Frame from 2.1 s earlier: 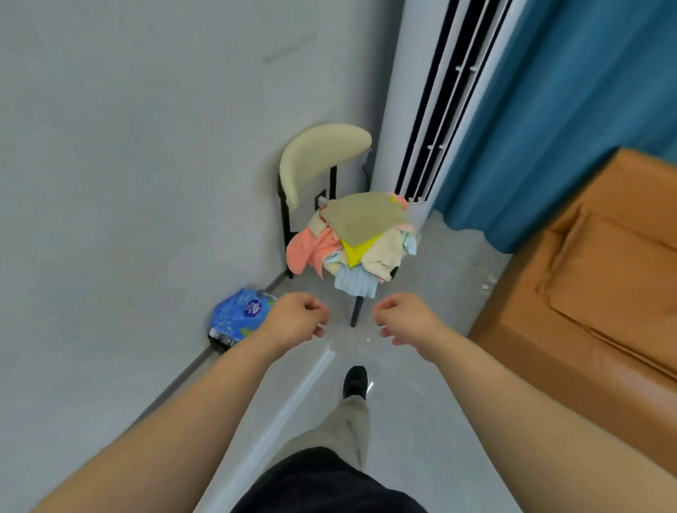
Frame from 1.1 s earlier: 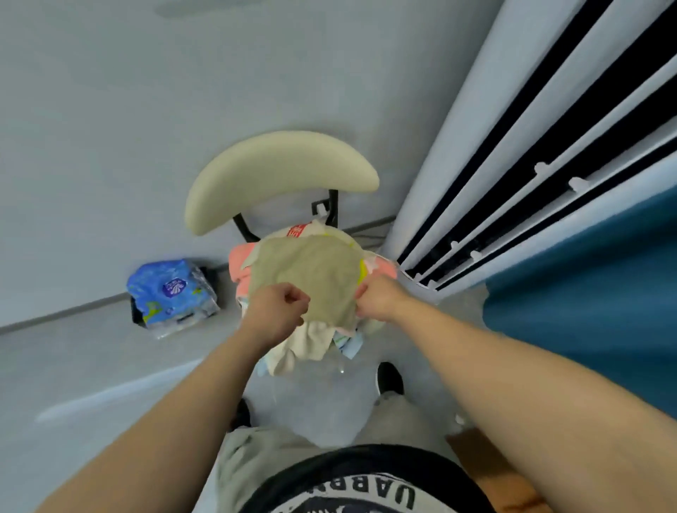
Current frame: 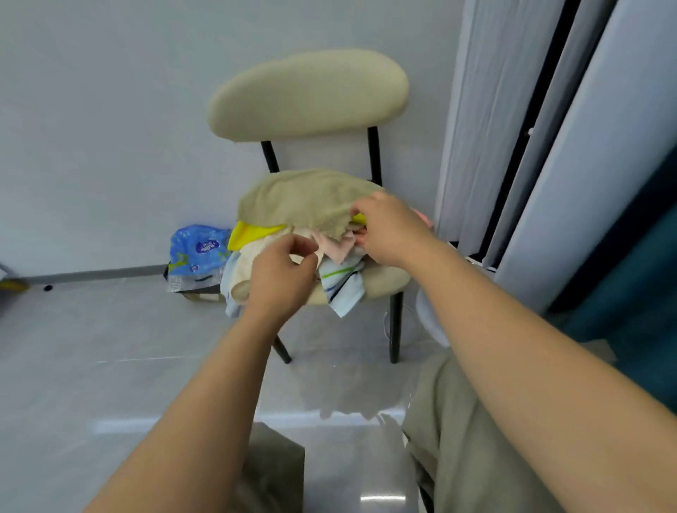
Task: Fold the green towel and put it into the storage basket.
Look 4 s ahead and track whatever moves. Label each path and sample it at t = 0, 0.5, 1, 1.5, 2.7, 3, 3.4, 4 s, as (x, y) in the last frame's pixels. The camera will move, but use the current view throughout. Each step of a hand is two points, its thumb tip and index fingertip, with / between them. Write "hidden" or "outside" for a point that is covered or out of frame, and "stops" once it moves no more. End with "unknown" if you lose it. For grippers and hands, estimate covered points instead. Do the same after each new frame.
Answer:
green floral towel: (305, 201) (305, 201) (298, 192) (302, 190) (329, 243) (299, 236) (280, 237) (291, 272)
left hand: (310, 258)/(317, 251) (285, 230)/(288, 224) (294, 236)/(289, 212) (312, 221)/(291, 190) (303, 230)/(303, 209) (263, 200)/(279, 205) (211, 210)/(236, 210) (201, 225)/(217, 223)
right hand: (356, 233)/(349, 211) (299, 229)/(308, 205) (314, 197)/(319, 207) (311, 178)/(327, 200) (306, 209)/(307, 211) (314, 237)/(310, 231) (315, 192)/(305, 209) (304, 208)/(304, 210)

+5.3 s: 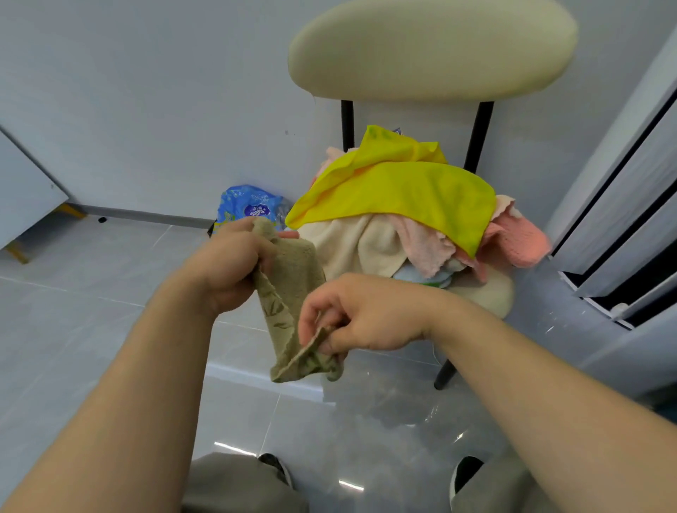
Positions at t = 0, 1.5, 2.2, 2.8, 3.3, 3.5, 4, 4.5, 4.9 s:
green floral towel: (291, 307) (345, 310) (351, 308) (348, 313) (344, 315) (341, 317) (339, 312) (337, 317) (335, 320)
left hand: (275, 268)/(289, 250) (329, 231)/(320, 263) (334, 254)/(344, 267) (338, 280)/(353, 272) (342, 276)/(352, 268) (339, 277)/(348, 272) (322, 270)/(328, 268) (306, 294)/(329, 285) (296, 304)/(306, 303)
right hand: (328, 345)/(306, 343) (342, 267)/(346, 265) (342, 260)/(351, 258) (345, 260)/(351, 258) (343, 254)/(350, 256) (339, 259)/(342, 246) (349, 254)/(356, 255) (340, 279)/(332, 266) (339, 276)/(340, 277)

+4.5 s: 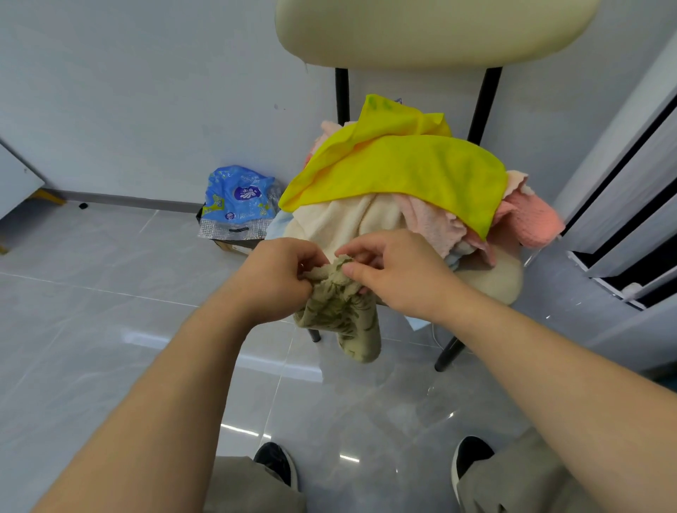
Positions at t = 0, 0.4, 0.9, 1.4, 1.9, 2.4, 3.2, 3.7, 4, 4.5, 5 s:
green floral towel: (341, 307) (338, 310) (339, 311) (340, 309) (324, 292) (334, 288) (338, 302) (317, 301) (323, 323) (323, 301) (315, 267)
left hand: (306, 283)/(330, 273) (295, 294)/(306, 292) (278, 308)/(301, 305) (288, 320)/(301, 306) (297, 245)/(299, 256) (298, 280)/(297, 262) (303, 251)/(317, 254) (294, 235)/(306, 240) (314, 271)/(333, 264) (326, 266)/(323, 262) (290, 224)/(309, 220)
right hand: (343, 266)/(334, 252) (342, 262)/(342, 264) (354, 259)/(354, 262) (358, 253)/(359, 257) (360, 227)/(363, 229) (348, 239)/(354, 242) (334, 277)/(343, 276) (335, 285)/(341, 289) (333, 286)/(354, 294) (340, 288)/(352, 288) (351, 248)/(351, 239)

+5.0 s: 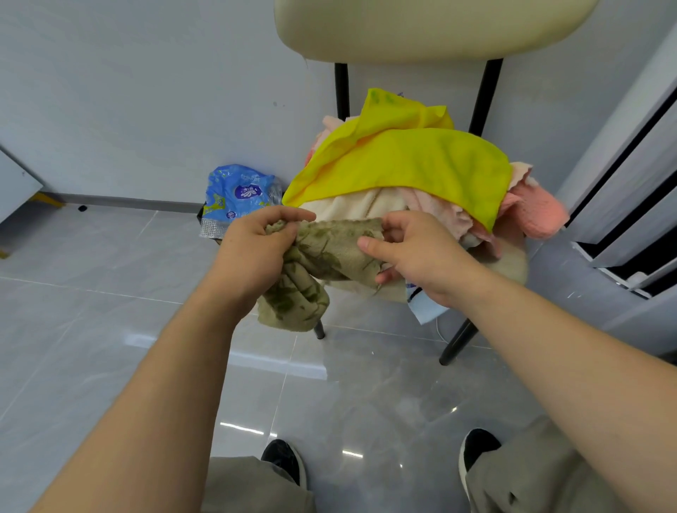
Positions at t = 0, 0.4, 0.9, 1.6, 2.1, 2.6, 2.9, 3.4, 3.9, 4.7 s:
green floral towel: (323, 262) (321, 271) (322, 276) (327, 284) (327, 291) (324, 248) (355, 209) (395, 196) (418, 202) (442, 199)
left hand: (297, 220)/(316, 215) (334, 249)/(325, 244) (329, 246)/(334, 234) (338, 254)/(334, 245) (337, 258)/(337, 254) (287, 212)/(269, 193) (254, 212)/(258, 184) (276, 168)/(273, 184) (294, 146)/(293, 154) (358, 190)/(363, 166)
right hand: (358, 242)/(357, 234) (350, 242)/(362, 228) (345, 254)/(359, 242) (353, 229)/(362, 232) (343, 246)/(351, 224) (401, 193)/(403, 195) (473, 108)/(469, 117) (515, 104)/(519, 120) (540, 118)/(543, 130) (531, 181)/(525, 143)

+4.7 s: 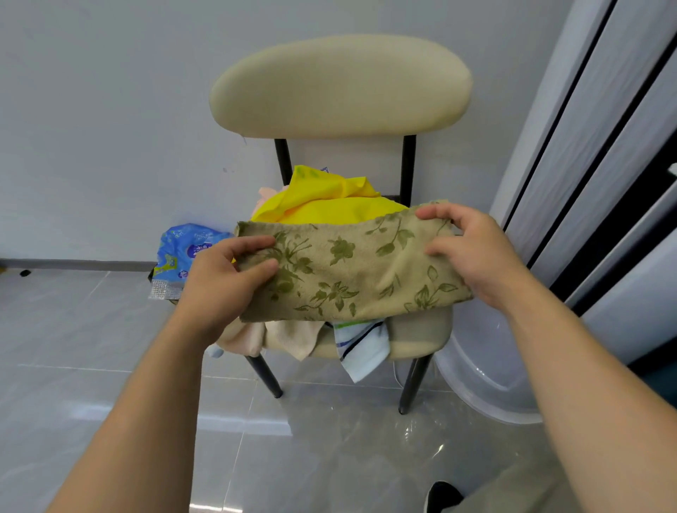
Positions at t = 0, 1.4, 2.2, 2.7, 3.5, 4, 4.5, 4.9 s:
green floral towel: (351, 267) (332, 323) (318, 333) (310, 366) (296, 397) (284, 396) (281, 393) (285, 399)
left hand: (275, 263)/(278, 241) (235, 340)/(246, 284) (221, 348)/(233, 291) (249, 359)/(254, 287) (293, 304)/(306, 307) (271, 355)/(309, 320) (269, 355)/(311, 323) (277, 362)/(309, 315)
right hand: (425, 247)/(414, 217) (399, 276)/(388, 236) (386, 296)/(371, 254) (351, 329)/(340, 274) (304, 328)/(288, 279) (292, 334)/(294, 302) (299, 338)/(302, 325) (301, 338)/(307, 332)

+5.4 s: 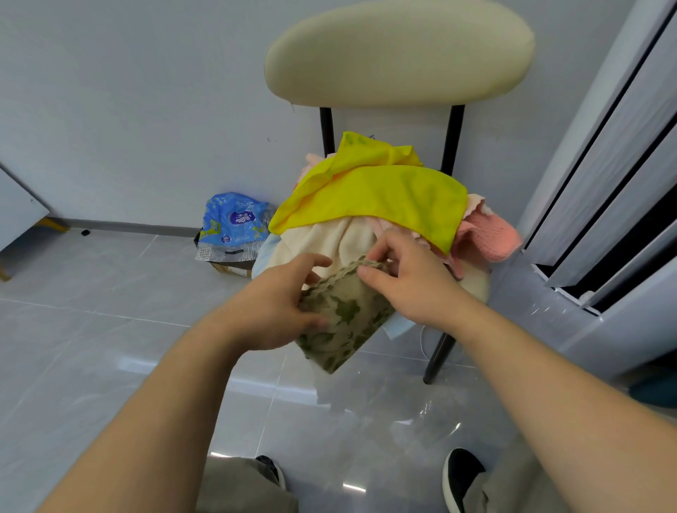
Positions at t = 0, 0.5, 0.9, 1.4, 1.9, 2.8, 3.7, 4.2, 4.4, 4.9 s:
green floral towel: (345, 314) (355, 273) (355, 257) (353, 253) (357, 261) (350, 260) (168, 169) outside outside outside
left hand: (326, 316)/(335, 261) (312, 224)/(331, 234) (318, 218)/(315, 233) (315, 217)/(308, 230) (332, 257)/(335, 252) (295, 242)/(306, 249) (128, 196)/(135, 179) outside outside outside
right hand: (357, 266)/(369, 263) (392, 213)/(404, 209) (381, 218)/(362, 234) (385, 217)/(381, 229) (373, 243)/(363, 250) (398, 223)/(379, 242) (205, 176)/(198, 147) outside outside outside

